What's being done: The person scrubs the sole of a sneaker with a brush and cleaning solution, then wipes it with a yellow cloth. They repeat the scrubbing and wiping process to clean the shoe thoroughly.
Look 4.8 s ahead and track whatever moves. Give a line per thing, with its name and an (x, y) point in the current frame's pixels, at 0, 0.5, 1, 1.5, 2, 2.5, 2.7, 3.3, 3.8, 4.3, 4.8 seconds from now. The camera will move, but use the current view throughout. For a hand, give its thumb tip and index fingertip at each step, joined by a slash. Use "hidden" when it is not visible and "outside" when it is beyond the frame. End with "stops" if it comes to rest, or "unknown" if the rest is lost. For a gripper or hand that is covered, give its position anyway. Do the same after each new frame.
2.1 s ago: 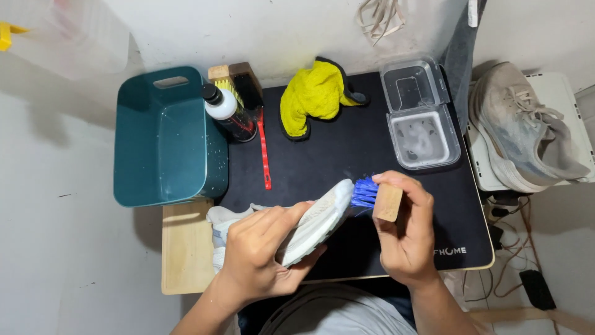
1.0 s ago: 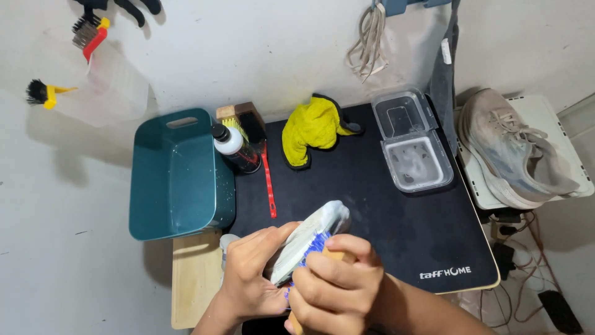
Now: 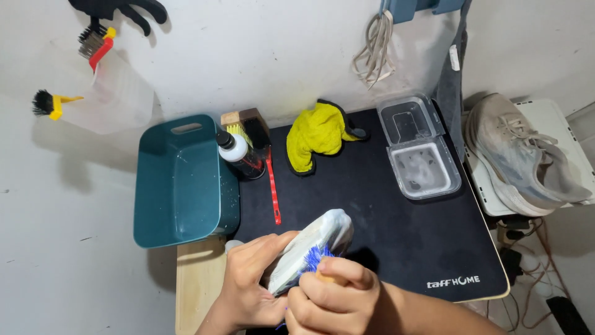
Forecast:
sneaker with blue and orange sole: (301, 249) (298, 258) (300, 255) (296, 263) (297, 259) (297, 262) (297, 257) (298, 265) (303, 280) (306, 288) (307, 291)
wooden brush with blue bristles: (322, 270) (348, 242) (314, 278) (340, 261) (324, 280) (330, 281) (314, 291) (351, 255) (335, 297) (374, 264) (347, 297)
left hand: (301, 278)/(297, 237) (312, 280)/(299, 240) (298, 283)/(300, 239) (308, 290)/(297, 247) (305, 289)/(298, 242) (305, 295)/(298, 246) (302, 289)/(298, 241) (305, 292)/(299, 246) (308, 310)/(308, 261) (318, 314)/(307, 270) (313, 317)/(313, 272)
right hand: (300, 330)/(307, 297) (327, 279)/(334, 251) (299, 317)/(298, 306) (323, 300)/(325, 274) (299, 333)/(310, 297) (315, 323)/(319, 295) (295, 323)/(301, 309) (325, 292)/(332, 267) outside/(331, 316) (356, 299)/(358, 267) outside/(330, 324)

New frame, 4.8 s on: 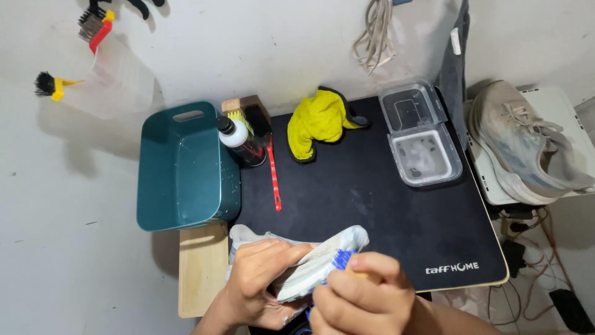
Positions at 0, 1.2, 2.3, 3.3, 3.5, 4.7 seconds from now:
sneaker with blue and orange sole: (307, 267) (273, 257) (267, 280) (316, 244) (319, 245) (308, 243)
wooden brush with blue bristles: (346, 272) (335, 247) (405, 244) (396, 252) (408, 229) (369, 227)
left hand: (313, 292)/(313, 250) (281, 290)/(262, 243) (265, 264)/(298, 229) (325, 274)/(334, 207) (334, 277)/(330, 207) (323, 273)/(322, 207)
right hand: (324, 321)/(329, 297) (309, 293)/(320, 261) (404, 260)/(404, 223) (408, 250)/(390, 229) (407, 238)/(405, 216) (365, 218)/(368, 224)

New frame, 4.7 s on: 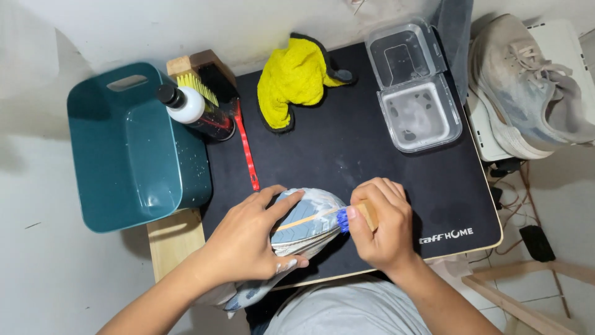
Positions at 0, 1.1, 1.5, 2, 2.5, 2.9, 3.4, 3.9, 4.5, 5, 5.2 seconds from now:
sneaker with blue and orange sole: (288, 234) (274, 242) (272, 252) (273, 257) (277, 259) (278, 256) (279, 268) (281, 248) (283, 259) (282, 250) (286, 242)
wooden brush with blue bristles: (359, 218) (333, 302) (351, 292) (371, 276) (335, 316) (326, 318) (384, 279) (358, 299) (363, 308) (382, 281) (353, 303)
left hand: (308, 267)/(302, 190) (273, 273)/(278, 204) (273, 282)/(279, 217) (274, 279)/(273, 218) (278, 280)/(271, 217) (277, 280)/(275, 218) (281, 281)/(275, 224) (284, 274)/(278, 215) (290, 282)/(279, 226) (283, 271)/(279, 212) (276, 269)/(275, 208)
right hand: (353, 209)/(356, 212) outside/(324, 294) (329, 329)/(337, 277) (352, 329)/(354, 273) outside outside (365, 319)/(360, 270) outside/(329, 295) outside/(336, 291) (350, 318)/(356, 263) outside/(343, 321)

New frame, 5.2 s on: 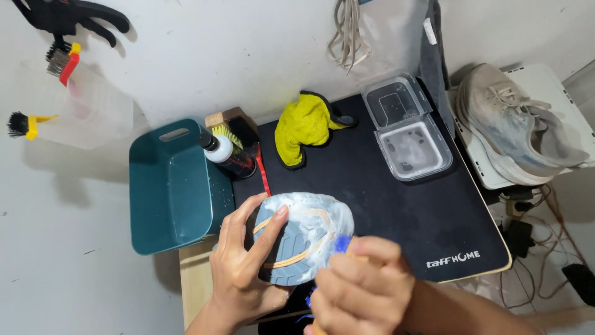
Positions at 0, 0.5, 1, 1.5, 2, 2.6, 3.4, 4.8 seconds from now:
sneaker with blue and orange sole: (293, 240) (282, 239) (279, 239) (287, 241) (293, 235) (277, 255) (274, 256) (292, 265)
wooden brush with blue bristles: (337, 270) (354, 216) (346, 233) (324, 264) (309, 272) (340, 226) (333, 227) (414, 228)
left hand: (286, 265)/(283, 210) (287, 257)/(271, 202) (279, 266)/(271, 207) (287, 264)/(281, 211) (296, 270)/(281, 215) (276, 269)/(264, 222) (274, 278)/(264, 225) (293, 286)/(307, 232)
right hand: (320, 305)/(331, 287) (343, 251)/(341, 226) (321, 268)/(330, 241) (300, 307)/(316, 298) (268, 310)/(300, 310) (309, 244)/(327, 221) (311, 238)/(322, 222) (467, 217)/(404, 209)

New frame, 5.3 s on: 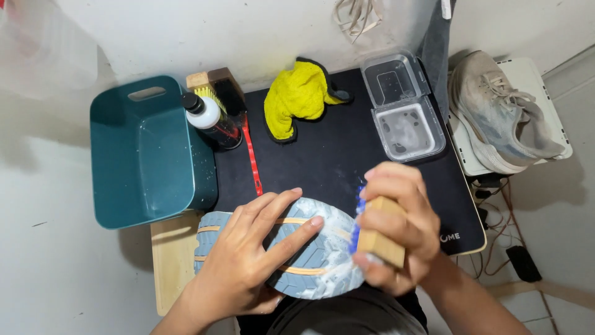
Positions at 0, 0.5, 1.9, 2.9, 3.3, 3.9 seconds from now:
sneaker with blue and orange sole: (288, 250) (270, 243) (264, 242) (279, 244) (272, 229) (274, 241)
wooden brush with blue bristles: (377, 231) (351, 278) (337, 288) (366, 229) (356, 248) (357, 234)
left hand: (286, 271)/(315, 217) (279, 270)/(296, 211) (275, 269)/(285, 214) (264, 268)/(289, 211) (267, 254)/(284, 203) (266, 260)/(287, 211)
right hand: (357, 254)/(359, 224) (332, 286)/(337, 267) (311, 292)/(323, 273) (334, 273)/(339, 231) (322, 288)/(330, 248) (322, 272)/(326, 233)

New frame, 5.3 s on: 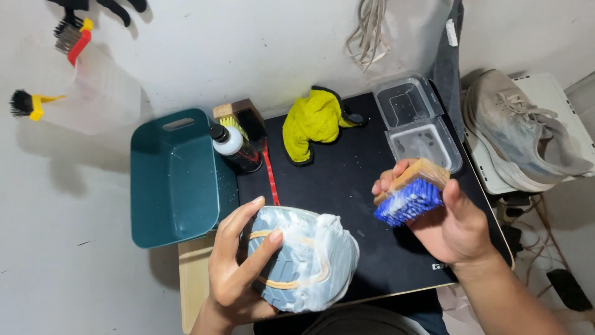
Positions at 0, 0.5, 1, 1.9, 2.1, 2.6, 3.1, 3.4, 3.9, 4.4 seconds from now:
sneaker with blue and orange sole: (296, 260) (286, 254) (246, 220) (225, 230) (242, 237) (255, 281) (254, 250) (267, 235) (270, 260) (275, 266)
wooden brush with blue bristles: (411, 194) (441, 228) (430, 213) (434, 210) stops
yellow and gray cloth: (314, 121) (314, 121) (314, 121) (347, 101) (311, 180) (253, 225) (310, 237) (334, 245) (354, 244) (345, 235)
left hand: (297, 293)/(279, 231) (279, 277)/(261, 226) (274, 250)/(218, 191) (254, 263)/(201, 203) (259, 270)/(222, 210) (272, 264)/(251, 238) (284, 258)/(273, 238) (301, 266)/(286, 219) (267, 275)/(248, 240) (267, 291)/(257, 254)
right hand: (446, 191)/(399, 175) (426, 244)/(431, 211) (406, 225)/(428, 195) (401, 115)/(381, 96) (328, 161)/(312, 140) (273, 289)/(274, 251) (309, 318)/(298, 300) (347, 334)/(342, 313) (390, 210)/(379, 214) (383, 235)/(378, 228)

